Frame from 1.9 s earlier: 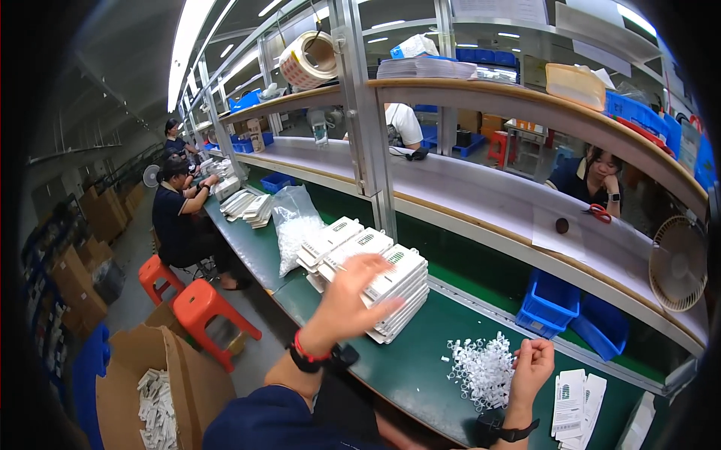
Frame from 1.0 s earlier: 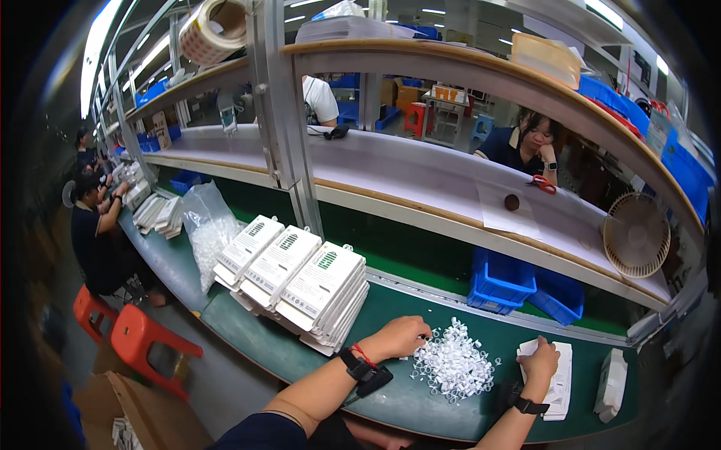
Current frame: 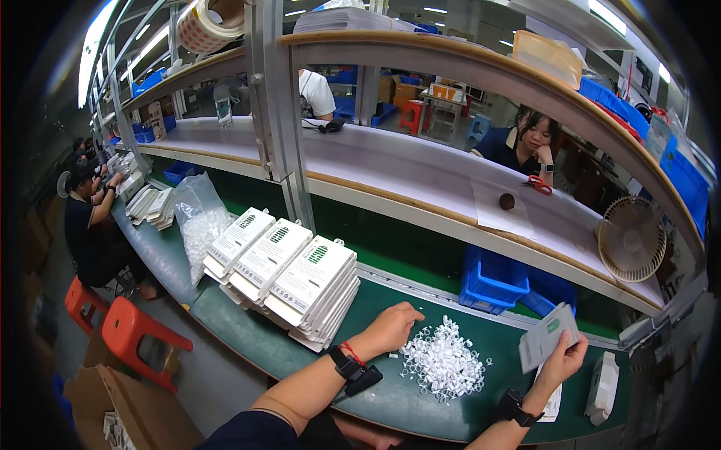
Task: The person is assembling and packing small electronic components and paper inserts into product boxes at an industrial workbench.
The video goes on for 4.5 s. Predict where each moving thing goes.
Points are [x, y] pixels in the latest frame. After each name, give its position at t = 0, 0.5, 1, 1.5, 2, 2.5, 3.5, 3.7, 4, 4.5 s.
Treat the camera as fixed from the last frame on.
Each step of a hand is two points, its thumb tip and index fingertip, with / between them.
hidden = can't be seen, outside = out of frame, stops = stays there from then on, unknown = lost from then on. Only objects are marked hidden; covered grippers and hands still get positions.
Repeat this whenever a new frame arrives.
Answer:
white battery packaging box: [548, 339] [530, 330] [501, 326] [473, 340] [437, 360] [437, 362] [436, 360] [438, 356] [433, 367] [426, 364]
small white plastic hang hook: hidden hidden hidden [413, 310] [433, 337] [435, 340] hidden hidden hidden hidden
left hand: [410, 325]/[421, 319] [403, 326]/[420, 323] [414, 322]/[421, 317] [420, 313]/[416, 310] [435, 343]/[434, 340] [437, 350]/[438, 344] [425, 334]/[422, 334] [424, 330]/[421, 332] [425, 335]/[421, 340] [422, 328]/[418, 329]
right hand: [560, 331]/[563, 331] [525, 335]/[532, 330] [496, 330]/[500, 331] [472, 340]/[504, 306] [437, 346]/[437, 340] [438, 347]/[440, 345] [431, 356]/[432, 338] [431, 356]/[433, 332] [430, 361]/[430, 337] [423, 357]/[422, 341]

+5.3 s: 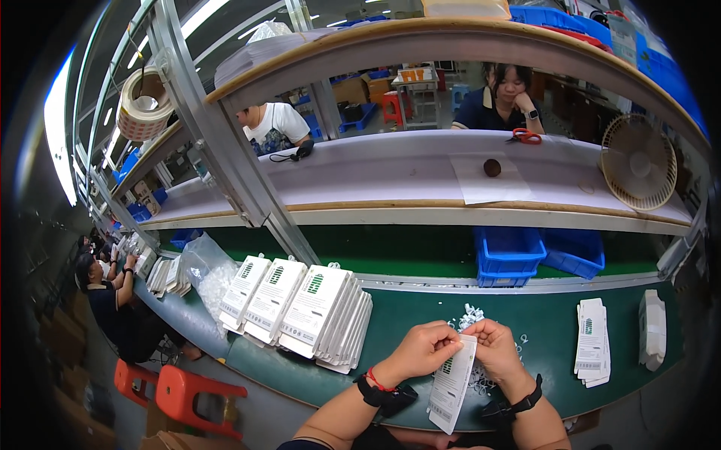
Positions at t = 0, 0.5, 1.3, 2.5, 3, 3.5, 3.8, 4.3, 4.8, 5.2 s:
white battery packaging box: [452, 384] [460, 380] [453, 351] [438, 340] [450, 357] [454, 373] [457, 366] [436, 345] [439, 348] [457, 327]
left hand: [459, 346]/[456, 344] [468, 357]/[467, 325] [447, 325]/[441, 319] [413, 330]/[462, 309] [435, 345]/[478, 331] [461, 360]/[486, 350] [465, 367]/[484, 344] [427, 339]/[459, 310] [432, 339]/[464, 315] [442, 327]/[455, 339]
right hand: [463, 343]/[464, 334] [470, 342]/[474, 333] [472, 334]/[466, 329] [466, 339]/[471, 339] [465, 350]/[468, 327] [472, 348]/[478, 336] [472, 350]/[485, 335] [460, 348]/[460, 361] [455, 362]/[447, 374] [466, 343]/[452, 346]

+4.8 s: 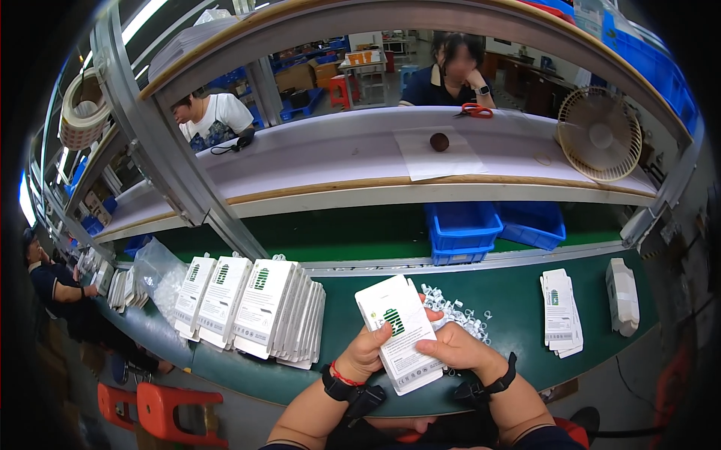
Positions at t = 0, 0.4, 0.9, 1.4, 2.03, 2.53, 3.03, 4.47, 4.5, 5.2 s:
white battery packaging box: [399, 333] [415, 309] [411, 314] [408, 323] [419, 306] [427, 324] [414, 309] [400, 316] stops
left hand: [389, 326]/[421, 296] [399, 311]/[414, 322] [399, 316]/[410, 325] [395, 308]/[411, 313] [409, 318]/[420, 322] [418, 337]/[425, 340] [425, 341]/[404, 278] [414, 333]/[402, 291] [413, 333]/[402, 291] [412, 339]/[407, 292]
right hand: [418, 346]/[412, 358] [426, 325]/[413, 329] [425, 331]/[411, 332] [417, 347]/[407, 342] [430, 325]/[420, 321] [458, 302]/[446, 308] [426, 316]/[424, 324] [426, 322]/[417, 293] [425, 323]/[416, 293] [422, 330]/[416, 300]

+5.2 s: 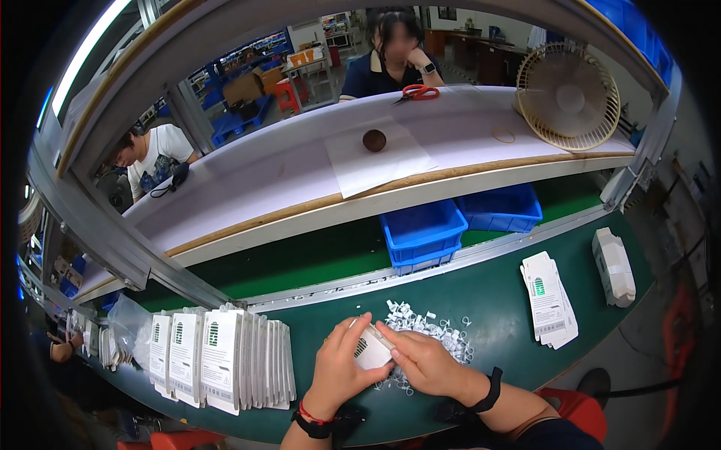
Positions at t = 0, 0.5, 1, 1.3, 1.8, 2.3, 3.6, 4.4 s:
white battery packaging box: [367, 346] [384, 354] [371, 358] [375, 353] [385, 336] [375, 329] [308, 364] [209, 363]
small white plastic hang hook: hidden hidden [400, 336] [408, 324] [409, 312] [410, 299] hidden hidden
left hand: [387, 361]/[370, 316] [401, 375]/[387, 331] [402, 371]/[393, 333] [402, 370]/[379, 316] [387, 358]/[371, 307] [388, 349]/[357, 303] [339, 371]/[276, 334] [380, 339]/[374, 323]
right hand: [394, 353]/[381, 323] [400, 346]/[397, 343] [399, 345]/[398, 338] [407, 333]/[408, 331] [418, 313]/[419, 315] [420, 309]/[414, 308] [442, 285]/[434, 268] [513, 248]/[524, 249]

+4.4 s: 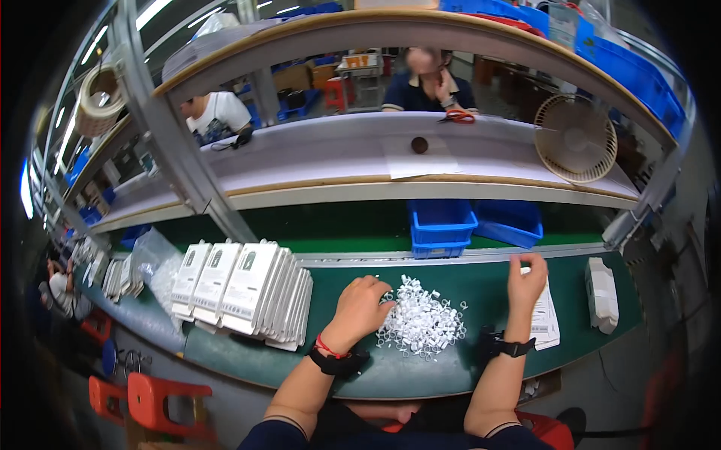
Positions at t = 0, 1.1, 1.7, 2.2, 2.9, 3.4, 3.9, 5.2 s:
white battery packaging box: [541, 312] [527, 297] [531, 295] [524, 296] [434, 285] [406, 320] stops
small white plastic hang hook: hidden hidden hidden hidden [376, 271] [387, 285] [399, 299] [397, 301]
left hand: [391, 306]/[390, 292] [390, 308]/[388, 305] [390, 309]/[388, 307] [386, 304]/[386, 302] [377, 274]/[378, 271] [400, 303]/[402, 299] [401, 303]/[398, 298] [398, 304]/[394, 302]
right hand: [514, 257]/[523, 260] [496, 290]/[525, 268] [529, 305]/[549, 278] [524, 296]/[543, 277] [443, 269]/[456, 227] [405, 304]/[403, 301] stops

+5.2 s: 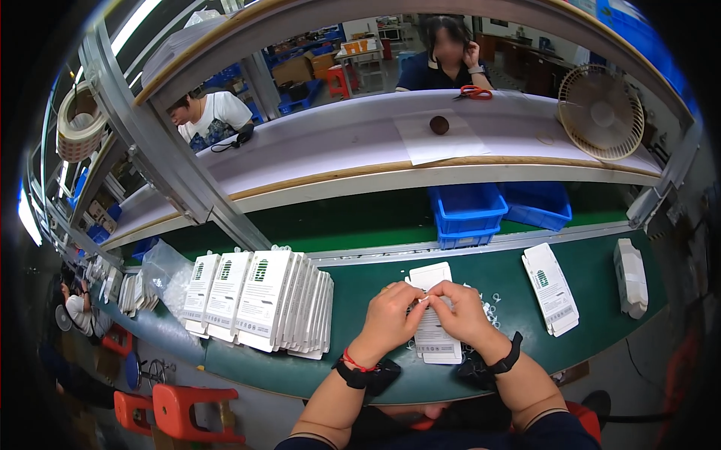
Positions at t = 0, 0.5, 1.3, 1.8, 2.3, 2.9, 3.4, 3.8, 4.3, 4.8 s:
white battery packaging box: [435, 315] [431, 317] [426, 323] [426, 324] [422, 329] [426, 342] [427, 338] [429, 336] [413, 318] [413, 322]
small white plastic hang hook: [425, 297] hidden hidden hidden [404, 293] hidden hidden hidden hidden hidden
left hand: [426, 301]/[422, 299] [417, 294]/[414, 295] [411, 289]/[409, 290] [410, 290]/[408, 292] [412, 289]/[407, 290] [421, 301]/[419, 301] [436, 308]/[428, 286] [429, 303]/[422, 298] [399, 280]/[394, 282] [398, 283]/[392, 285]
right hand: [433, 299]/[432, 298] [431, 303]/[426, 285] [428, 310]/[418, 292] [427, 313]/[417, 288] [423, 319]/[413, 295] [431, 301]/[425, 295] [437, 301]/[441, 289] [440, 295]/[441, 288] [460, 271]/[493, 242] [475, 264]/[503, 238]

